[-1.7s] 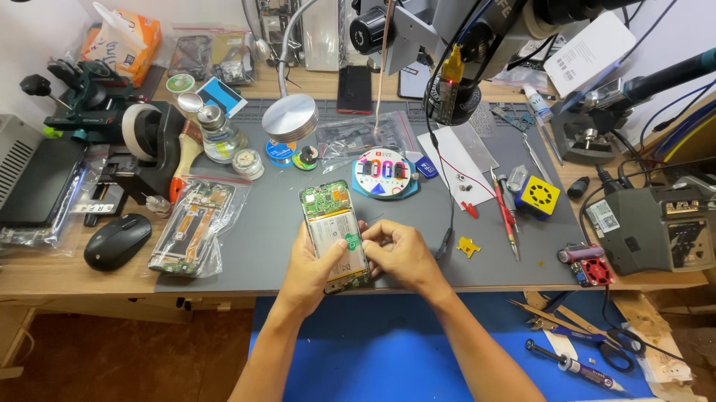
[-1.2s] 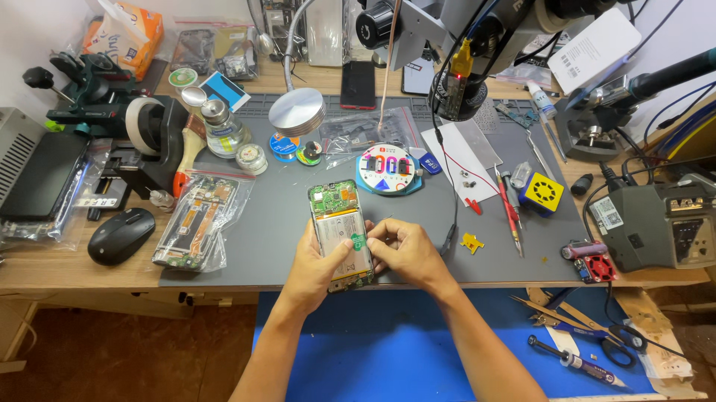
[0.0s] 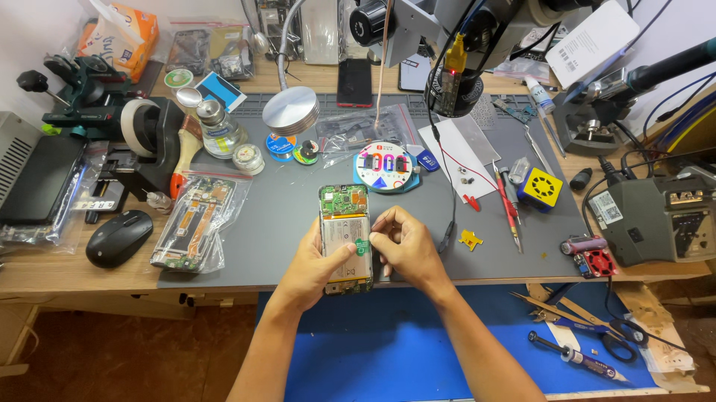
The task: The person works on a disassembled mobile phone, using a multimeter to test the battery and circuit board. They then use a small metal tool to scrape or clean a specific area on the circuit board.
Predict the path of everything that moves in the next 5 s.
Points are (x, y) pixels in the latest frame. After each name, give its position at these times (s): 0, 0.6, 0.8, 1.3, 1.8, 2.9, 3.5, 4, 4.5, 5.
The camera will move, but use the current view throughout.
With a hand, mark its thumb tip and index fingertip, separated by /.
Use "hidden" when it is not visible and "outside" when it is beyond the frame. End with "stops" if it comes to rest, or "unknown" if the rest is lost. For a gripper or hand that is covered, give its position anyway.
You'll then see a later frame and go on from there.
disassembled phone with exposed battery: (346, 238) (345, 240) (348, 241) (350, 243) (350, 244) (352, 231) (351, 232) (362, 229) (363, 232) (366, 236)
left hand: (356, 247)/(349, 217) (355, 247)/(350, 217) (356, 248)/(351, 217) (358, 251)/(354, 221) (360, 253)/(356, 220) (373, 237)/(325, 183) (374, 231)/(317, 182) (386, 233)/(337, 178) (380, 235)/(334, 186) (380, 240)/(339, 194)
right hand: (372, 237)/(374, 232) (370, 237)/(373, 233) (371, 231)/(373, 231) (374, 224)/(374, 224) (376, 227)/(375, 226) (377, 214)/(373, 214) (385, 221)/(375, 216) (388, 218)/(383, 221) (383, 221)/(379, 221) (389, 225)/(389, 234)

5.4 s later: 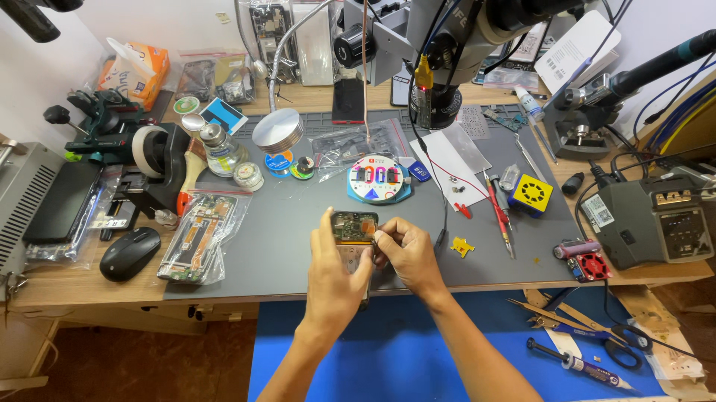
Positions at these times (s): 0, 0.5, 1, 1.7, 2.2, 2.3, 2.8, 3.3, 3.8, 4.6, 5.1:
disassembled phone with exposed battery: (355, 250) (358, 263) (362, 268) (357, 275) (354, 272) (355, 273) (357, 272) (355, 272) stops
curved metal tweezers: (529, 159) (529, 159) (529, 159) (529, 159) (529, 159) (529, 159) (523, 149) (531, 214) (400, 210) (405, 236) (392, 232)
small red pry tool: (506, 220) (506, 220) (506, 220) (506, 220) (499, 220) (475, 219) (472, 227) stops
left hand: (368, 252)/(330, 210) (355, 220)/(352, 207) (362, 225)/(362, 221) (352, 231)/(354, 227) (353, 231)/(354, 227) (354, 230)/(354, 227) (349, 229)/(351, 232) (349, 231)/(351, 227) (346, 228)/(350, 224) (343, 227)/(346, 224) (340, 225)/(342, 222)
right hand: (378, 234)/(378, 244) (370, 229)/(361, 226) (372, 223)/(367, 228) (360, 229)/(359, 232) (481, 217)/(490, 207) (474, 218)/(478, 214) (523, 156)/(534, 168) (531, 194)/(519, 178) (386, 209)/(377, 203) (391, 217)/(377, 225) (367, 226)/(362, 219)

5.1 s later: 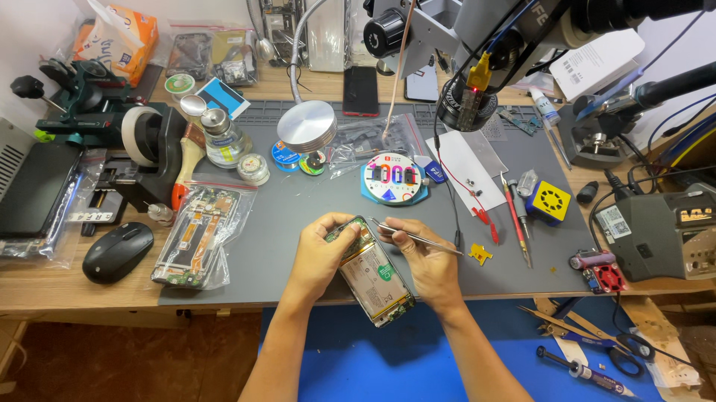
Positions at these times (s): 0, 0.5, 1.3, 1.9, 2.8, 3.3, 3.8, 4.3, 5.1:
curved metal tweezers: (420, 238) (422, 240) (421, 240) (416, 247) (420, 244) (418, 236) (409, 243) (400, 248) (410, 241)
left hand: (360, 226)/(361, 223) (358, 226)/(359, 221) (358, 227)/(359, 224) (362, 237)/(359, 230) (357, 240)/(358, 232) (359, 240)/(358, 231) (353, 226)/(353, 219) (353, 225)/(357, 216) (362, 264)/(359, 212)
right hand: (394, 231)/(386, 222) (395, 229)/(387, 226) (392, 232)/(385, 230) (387, 239)/(381, 238) (389, 236)/(382, 236) (389, 231)/(382, 234) (385, 235)/(381, 222) (368, 244)/(368, 230) (380, 234)/(383, 214)

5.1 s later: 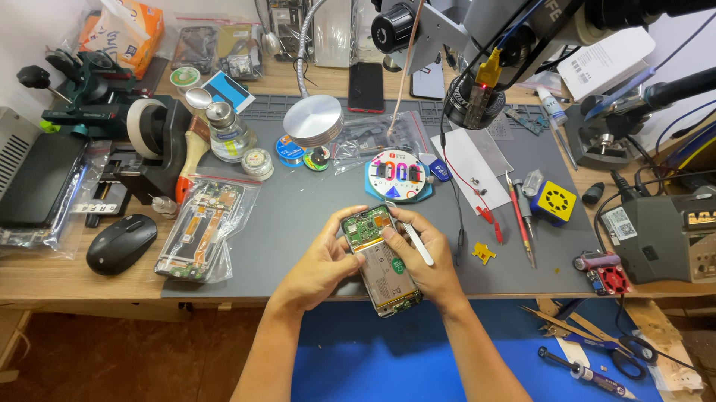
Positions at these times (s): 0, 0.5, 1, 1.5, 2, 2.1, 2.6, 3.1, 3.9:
curved metal tweezers: (414, 238) (412, 240) (413, 239) (413, 241) (411, 236) (412, 239) (435, 233) (411, 264) (411, 264)
small phone camera module: (479, 192) (479, 192) (479, 192) (479, 192) (479, 192) (479, 192) (479, 192) (479, 192) (514, 180)
left hand: (365, 261)/(363, 208) (367, 260)/(369, 217) (368, 261)/(371, 216) (368, 262)/(371, 216) (370, 261)/(372, 216) (369, 262)/(372, 218) (363, 251)/(359, 216) (359, 242)/(360, 216) (352, 228)/(362, 205)
right hand: (384, 230)/(387, 210) (381, 237)/(385, 211) (383, 237)/(387, 211) (385, 236)/(387, 211) (383, 236)/(385, 211) (385, 238)/(386, 213) (413, 231)/(413, 213) (500, 190)/(493, 181) (493, 180)/(495, 176)

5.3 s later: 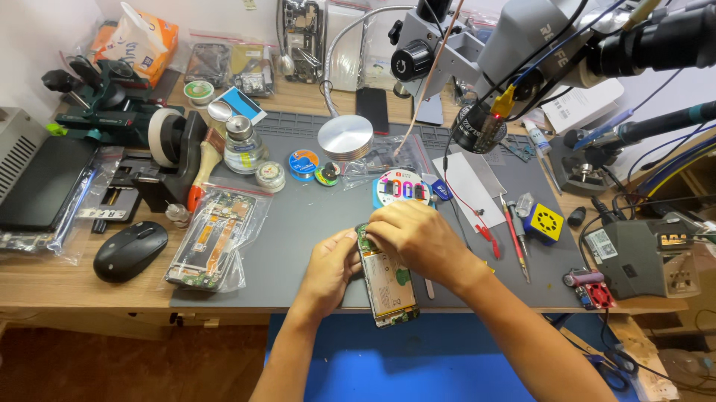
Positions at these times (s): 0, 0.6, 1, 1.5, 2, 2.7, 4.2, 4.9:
tiny black phone component: (480, 212) (480, 212) (480, 212) (480, 212) (479, 213) (478, 213) (418, 225) (382, 227)
left hand: (356, 237)/(371, 227) (358, 236)/(374, 231) (356, 232)/(373, 227) (359, 234)/(374, 229) (351, 235)/(366, 227) (352, 233)/(373, 230) (367, 249)/(375, 221) (367, 246)/(373, 220)
right hand: (372, 228)/(373, 231) (373, 225)/(374, 227) (373, 234)/(364, 221) (366, 236)/(360, 224) (479, 195)/(473, 185) (489, 214)/(483, 212) (424, 229)/(422, 226) (388, 228)/(387, 224)

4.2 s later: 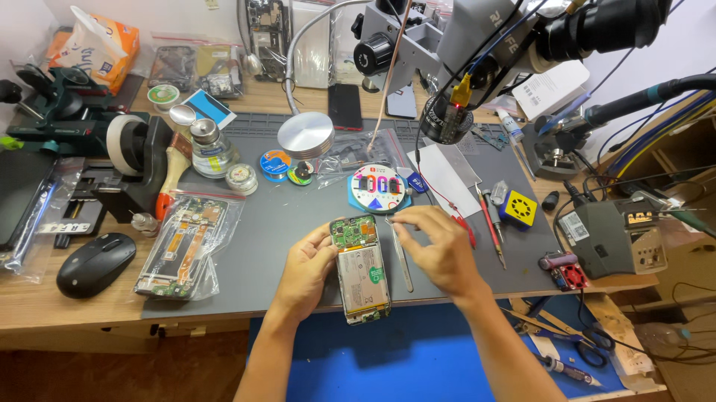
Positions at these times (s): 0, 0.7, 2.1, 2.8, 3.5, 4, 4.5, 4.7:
disassembled phone with exposed battery: (360, 269) (358, 271) (353, 275) stops
curved metal tweezers: (401, 256) (401, 256) (401, 256) (401, 256) (401, 256) (398, 242) (405, 229) (404, 204)
tiny black phone component: (393, 220) (355, 224) hidden hidden hidden (373, 259) stops
left hand: (343, 247)/(351, 219) (343, 244)/(349, 218) (331, 225)/(319, 232) (325, 233)/(330, 233) (325, 241)/(338, 229) (326, 246)/(332, 226) (322, 243)/(334, 224) (321, 243)/(333, 226)
right hand: (398, 224)/(395, 221) (361, 225)/(360, 221) (364, 293)/(361, 289) (366, 293)/(362, 289) (377, 279)/(372, 274) (391, 251)/(400, 243) (413, 227)/(403, 217) (403, 224)/(390, 208)

